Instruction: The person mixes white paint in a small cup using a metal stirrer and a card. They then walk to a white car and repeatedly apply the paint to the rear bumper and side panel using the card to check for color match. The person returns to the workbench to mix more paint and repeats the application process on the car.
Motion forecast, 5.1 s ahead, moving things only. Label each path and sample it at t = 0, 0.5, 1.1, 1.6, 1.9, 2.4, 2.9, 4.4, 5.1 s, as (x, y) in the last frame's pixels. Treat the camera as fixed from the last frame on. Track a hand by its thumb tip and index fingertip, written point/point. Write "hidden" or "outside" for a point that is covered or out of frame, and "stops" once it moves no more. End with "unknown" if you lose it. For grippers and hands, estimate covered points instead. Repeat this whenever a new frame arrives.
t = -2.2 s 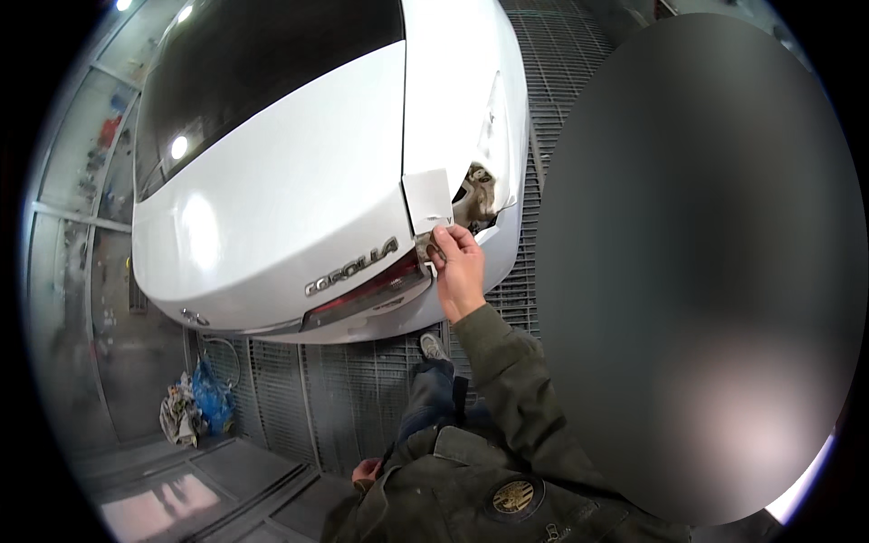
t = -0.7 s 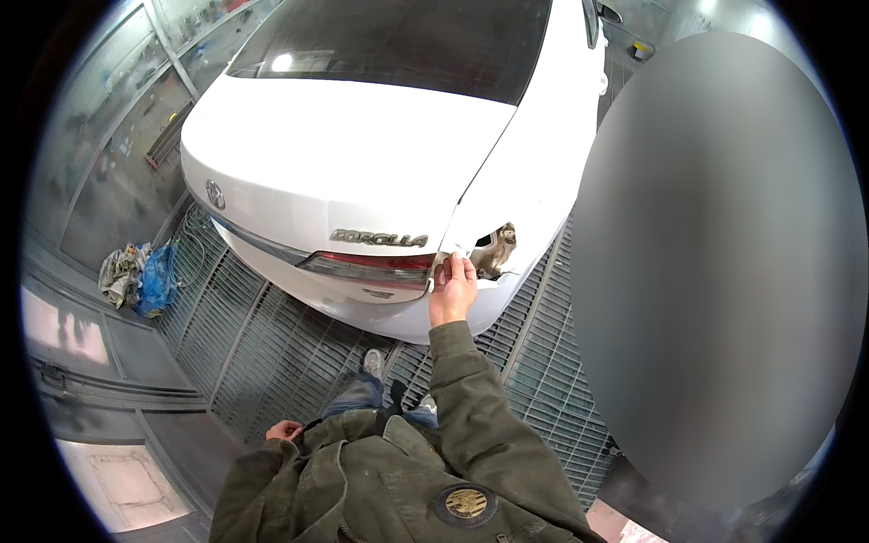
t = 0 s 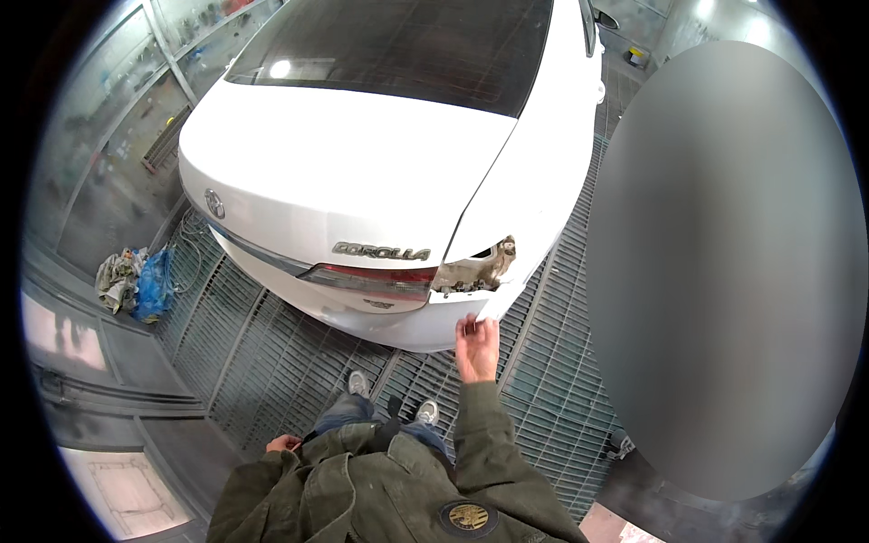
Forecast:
white paint sample card: (492, 304) (311, 327) (185, 257) (156, 203) (124, 186) (151, 139) (200, 100) (252, 77) (275, 69)
left hand: (297, 445)/(296, 441) (284, 458)/(282, 456) (215, 445)/(218, 446) (172, 378)/(173, 379) (159, 341)/(160, 341) (149, 265)/(149, 266) (170, 199)/(170, 201) (234, 101)/(235, 104) (277, 77)/(277, 78)
right hand: (490, 320)/(486, 314) (318, 338)/(320, 337) (190, 269)/(190, 271) (159, 207)/(160, 206) (129, 182)/(126, 177) (154, 137)/(152, 133) (197, 104)/(198, 104) (249, 80)/(250, 79) (274, 71)/(275, 71)

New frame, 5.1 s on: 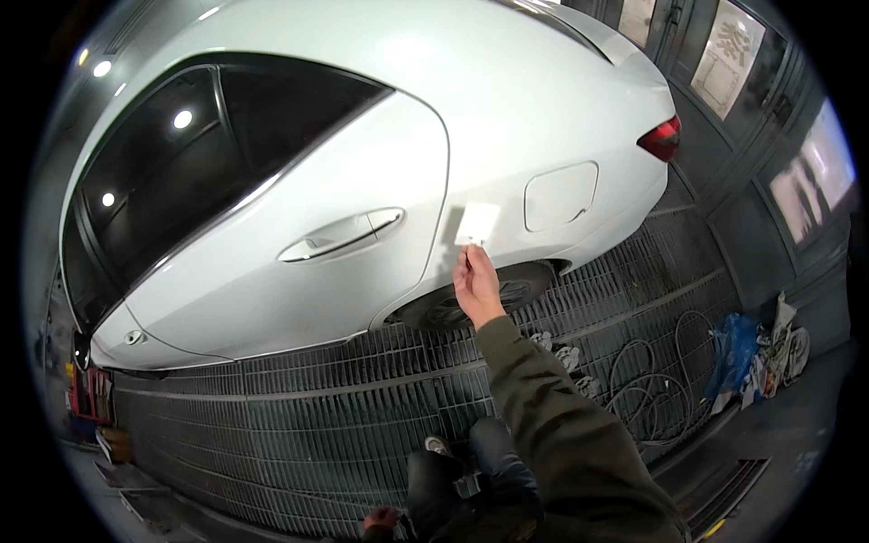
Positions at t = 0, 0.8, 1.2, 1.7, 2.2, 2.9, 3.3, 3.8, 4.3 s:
white paint sample card: (477, 224) (471, 200) (557, 264) (565, 251) (559, 242) (555, 236) (560, 239) (466, 303) (459, 332)
left hand: (391, 509)/(391, 512) (392, 395)/(395, 394) (398, 382)/(398, 379) (394, 394)/(391, 389) (387, 392)/(385, 389) (386, 389)/(384, 387) (387, 395)/(386, 394) (386, 426)/(388, 425) (388, 417)/(390, 418)
right hand: (474, 249)/(469, 251) (466, 219)/(461, 216) (551, 278)/(549, 276) (552, 261)/(549, 259) (547, 252)/(542, 247) (544, 241)/(541, 240) (546, 246)/(544, 243) (481, 312)/(482, 312) (477, 337)/(475, 335)

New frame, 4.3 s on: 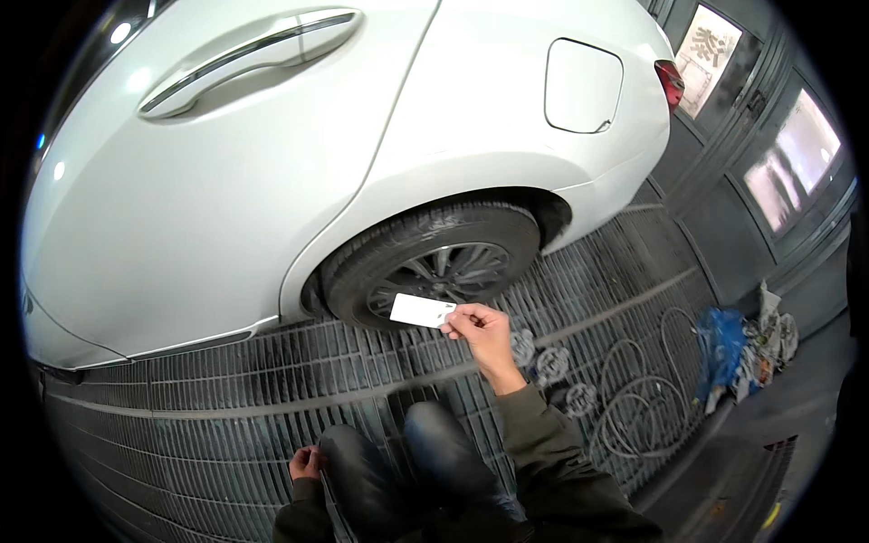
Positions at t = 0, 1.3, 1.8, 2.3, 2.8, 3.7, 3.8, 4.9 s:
white paint sample card: (422, 311) (761, 331) (779, 302) (747, 271) (702, 219) (617, 163) stops
left hand: (314, 451)/(317, 452) (767, 358)/(763, 364) (784, 327)/(782, 332) (759, 305)/(756, 313) (697, 406)/(690, 414) (603, 438)/(601, 443) (604, 437)/(603, 441) (591, 429)/(585, 438)
right hand: (454, 318)/(450, 315) (775, 352)/(770, 354) (794, 327)/(789, 325) (761, 285)/(757, 289) (713, 212)/(709, 215) (629, 167)/(623, 165) (628, 164)/(623, 162) (622, 160)/(617, 161)

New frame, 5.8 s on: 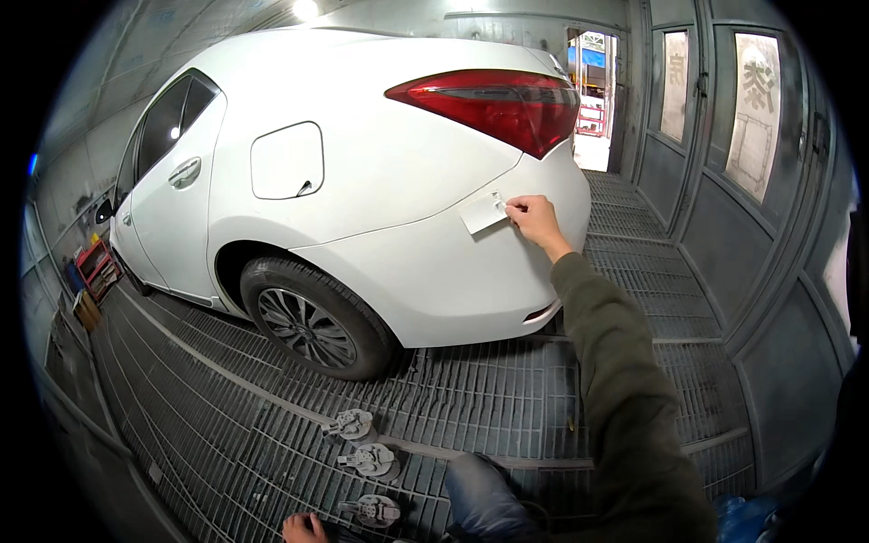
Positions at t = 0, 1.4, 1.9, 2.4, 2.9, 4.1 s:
white paint sample card: (483, 212) (480, 207) (479, 206) (479, 209) (477, 209) (427, 236)
right hand: (510, 208)/(509, 208) (506, 207)/(503, 208) (506, 207)/(503, 208) (502, 207)/(503, 209) (507, 206)/(507, 209) (452, 237)/(452, 239)

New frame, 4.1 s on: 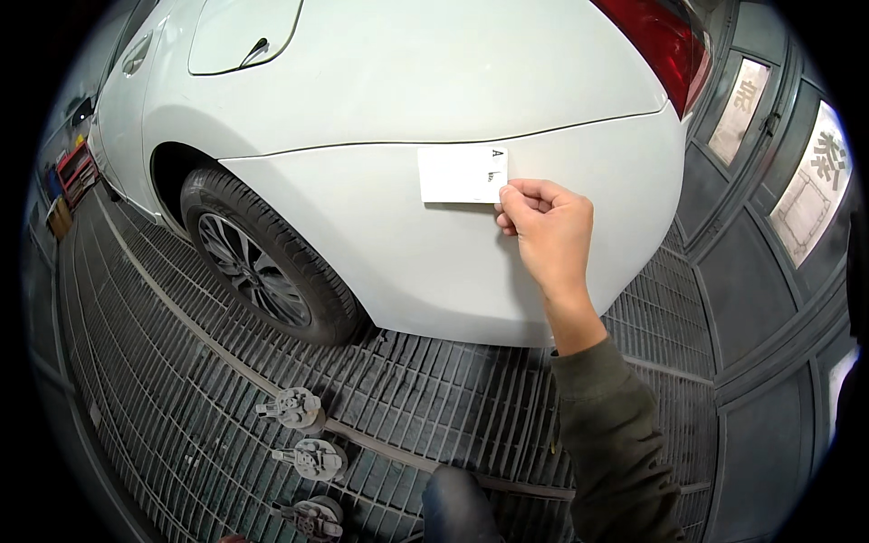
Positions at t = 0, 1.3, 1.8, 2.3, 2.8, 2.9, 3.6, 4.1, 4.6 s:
white paint sample card: (463, 175) (470, 174) (474, 167) (476, 168) (492, 186) (482, 194) (462, 194) (448, 177) (444, 178)
right hand: (511, 190)/(505, 192) (509, 185)/(504, 187) (511, 178)/(506, 181) (515, 179)/(513, 180) (527, 196)/(525, 201) (526, 198)/(524, 204) (498, 203)/(497, 208) (491, 188)/(484, 192) (489, 189)/(484, 193)

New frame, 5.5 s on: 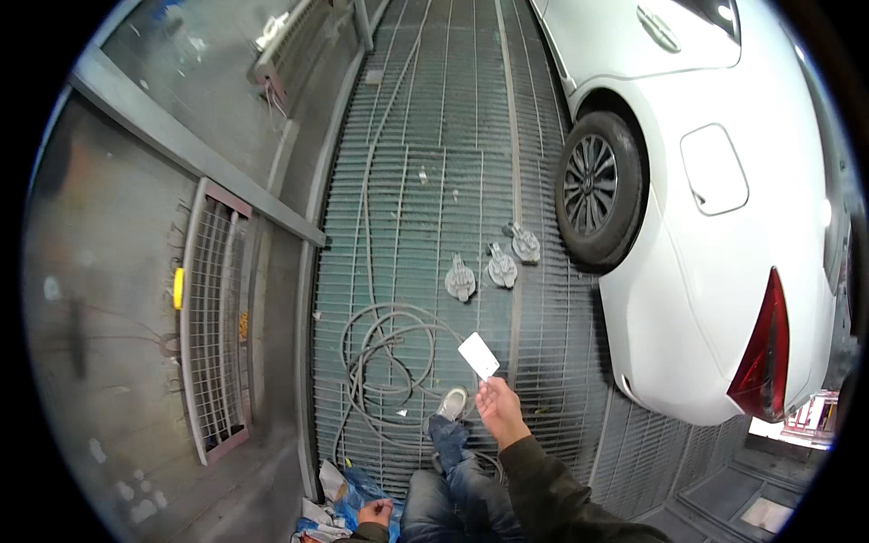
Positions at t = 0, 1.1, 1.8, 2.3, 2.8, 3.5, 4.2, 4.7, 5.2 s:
white paint sample card: (478, 356) (642, 514) outside outside outside (752, 487) (782, 447) (800, 422) (792, 419)
left hand: (390, 505)/(389, 505) (424, 398)/(407, 395) (590, 482)/(582, 472) (700, 479)/(700, 474) (754, 443)/(755, 437) (781, 450)/(780, 452) (804, 413)/(802, 414) (810, 415)/(810, 416) (810, 401)/(809, 401)
right hand: (493, 379)/(489, 379) (630, 537)/(626, 532) outside outside outside (749, 493)/(749, 493) (781, 452)/(780, 452) (799, 427)/(799, 427) (791, 424)/(790, 424)

